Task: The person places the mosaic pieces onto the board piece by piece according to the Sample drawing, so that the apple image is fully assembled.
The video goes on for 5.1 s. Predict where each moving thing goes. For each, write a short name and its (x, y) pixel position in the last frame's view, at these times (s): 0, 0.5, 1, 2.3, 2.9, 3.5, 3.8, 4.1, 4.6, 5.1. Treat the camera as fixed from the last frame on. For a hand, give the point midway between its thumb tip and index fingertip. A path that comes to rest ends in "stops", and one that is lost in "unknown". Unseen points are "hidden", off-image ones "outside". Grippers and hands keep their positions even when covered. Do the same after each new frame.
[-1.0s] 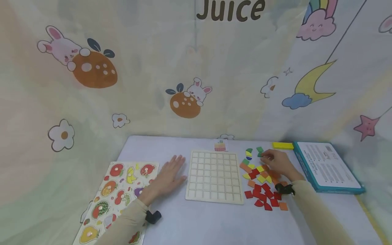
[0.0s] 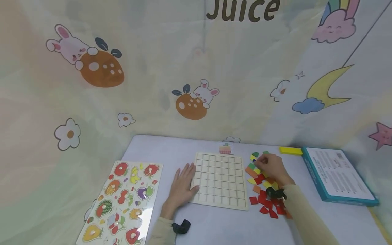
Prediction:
blue semicircle mosaic piece: (254, 161) (251, 152) (230, 155) (210, 163) stops
right hand: (258, 163) (254, 154) (233, 156) (214, 165) (214, 164) (257, 154) (262, 155) (260, 155) stops

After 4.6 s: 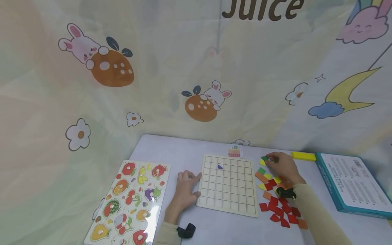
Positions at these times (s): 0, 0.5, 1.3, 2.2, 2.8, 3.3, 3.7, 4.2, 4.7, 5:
green quarter-circle mosaic piece: (265, 159) (265, 159) (267, 161) (253, 154) (232, 160) (229, 161) stops
right hand: (269, 160) (269, 160) (269, 163) (255, 154) (234, 160) (232, 161) (231, 161) (234, 160) (277, 156) (284, 161)

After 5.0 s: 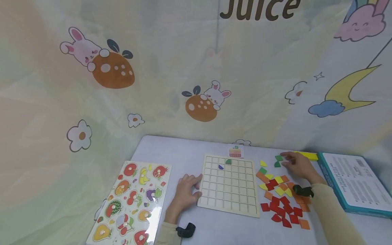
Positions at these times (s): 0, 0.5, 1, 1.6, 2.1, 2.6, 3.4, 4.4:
green quarter-circle mosaic piece: (279, 158) (278, 159) (279, 160) (279, 159) (279, 157) (264, 155) (237, 162) (235, 162)
right hand: (285, 160) (283, 160) (284, 162) (284, 161) (284, 158) (269, 154) (240, 161) (255, 155)

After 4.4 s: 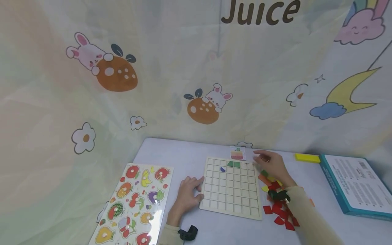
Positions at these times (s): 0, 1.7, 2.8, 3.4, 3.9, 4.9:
green quarter-circle mosaic piece: hidden (276, 165) (245, 167) (242, 169) (239, 170) (236, 170)
right hand: (257, 157) (278, 164) (250, 168) (244, 170) (242, 170) (239, 171)

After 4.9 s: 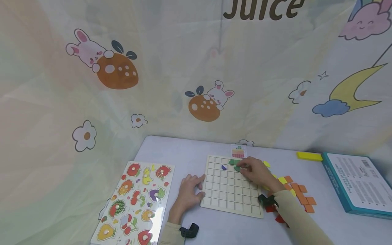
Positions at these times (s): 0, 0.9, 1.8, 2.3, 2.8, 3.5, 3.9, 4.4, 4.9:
green quarter-circle mosaic piece: (267, 171) (267, 171) (267, 171) (267, 171) (268, 172) (263, 163) (248, 166) (241, 169) (240, 169)
right hand: (240, 169) (239, 168) (241, 168) (266, 170) (269, 173) (264, 163) (252, 164) (245, 169) (245, 169)

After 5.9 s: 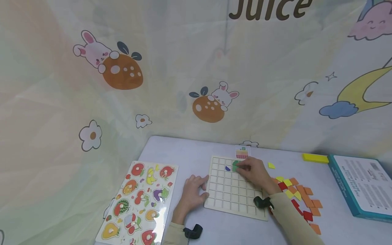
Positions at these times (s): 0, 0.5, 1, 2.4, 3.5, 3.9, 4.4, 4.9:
yellow quarter-circle mosaic piece: (271, 165) (271, 165) hidden (268, 167) (236, 162) (220, 168) (214, 172) (213, 172)
right hand: (239, 169) (239, 170) (252, 165) (269, 169) (241, 162) (222, 169) (216, 173) (217, 172)

